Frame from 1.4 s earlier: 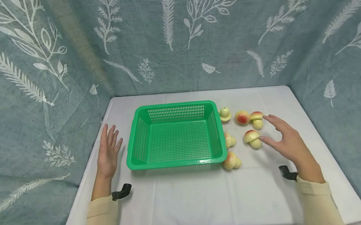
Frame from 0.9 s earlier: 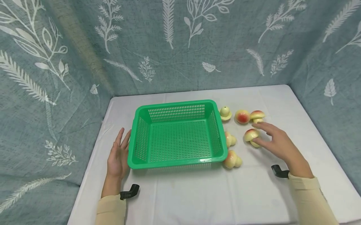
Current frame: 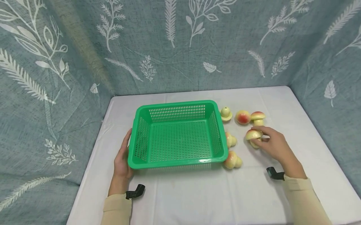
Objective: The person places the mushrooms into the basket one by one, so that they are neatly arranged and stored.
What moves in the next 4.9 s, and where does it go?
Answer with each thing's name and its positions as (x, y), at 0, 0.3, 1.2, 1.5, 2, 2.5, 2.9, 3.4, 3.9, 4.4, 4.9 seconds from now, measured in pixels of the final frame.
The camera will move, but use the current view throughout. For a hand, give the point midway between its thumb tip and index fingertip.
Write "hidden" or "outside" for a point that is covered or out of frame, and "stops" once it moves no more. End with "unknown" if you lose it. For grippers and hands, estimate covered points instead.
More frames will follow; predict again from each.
cream toy mushroom with reddish cap: (254, 137) (253, 129) (226, 104) (214, 103) (203, 106) (194, 107) (186, 110) (178, 112) (175, 114) (168, 117) (162, 123)
right hand: (242, 133) (243, 124) (218, 98) (207, 98) (196, 100) (187, 101) (180, 103) (170, 106) (166, 109) (160, 112) (154, 118)

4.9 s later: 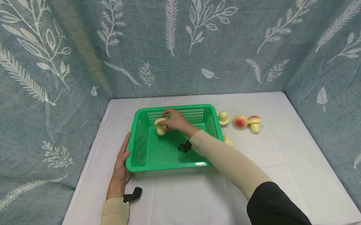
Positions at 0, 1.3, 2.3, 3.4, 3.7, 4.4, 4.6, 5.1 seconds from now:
cream toy mushroom with reddish cap: (161, 126) (158, 130) (156, 130) stops
right hand: (153, 121) (151, 126) (153, 126) (174, 111) (181, 111) (193, 109) (196, 110) (209, 109)

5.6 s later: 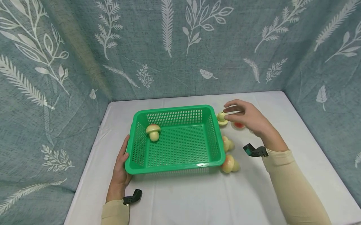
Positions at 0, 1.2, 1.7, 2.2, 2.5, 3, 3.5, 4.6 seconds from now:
right hand: (216, 112) (222, 124) (224, 128) (231, 131) (233, 133) (229, 134) (218, 137) (215, 139)

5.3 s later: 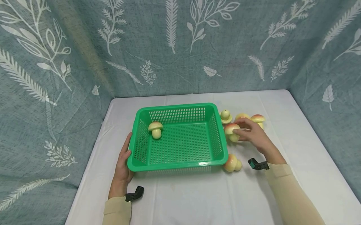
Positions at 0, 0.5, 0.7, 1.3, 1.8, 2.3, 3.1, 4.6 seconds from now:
cream toy mushroom with reddish cap: (232, 132) (235, 127) (235, 124) (233, 116) (225, 107) (220, 105) (208, 106) (186, 110)
right hand: (225, 126) (229, 121) (229, 119) (228, 110) (221, 101) (216, 99) (204, 99) (180, 104)

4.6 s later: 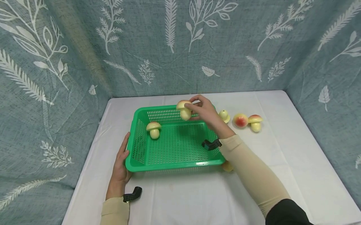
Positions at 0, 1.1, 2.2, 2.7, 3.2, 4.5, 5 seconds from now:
cream toy mushroom with reddish cap: (184, 109) (176, 117) (171, 126) stops
right hand: (179, 103) (171, 112) (168, 122) (168, 124) (167, 125) (167, 125) (168, 122)

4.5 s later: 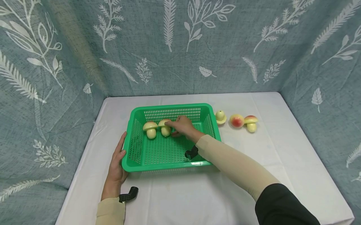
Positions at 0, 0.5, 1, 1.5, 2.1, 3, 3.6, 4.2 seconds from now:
right hand: (165, 125) (166, 121) (168, 114) (171, 112) (175, 110) (184, 105) (190, 103) (197, 103)

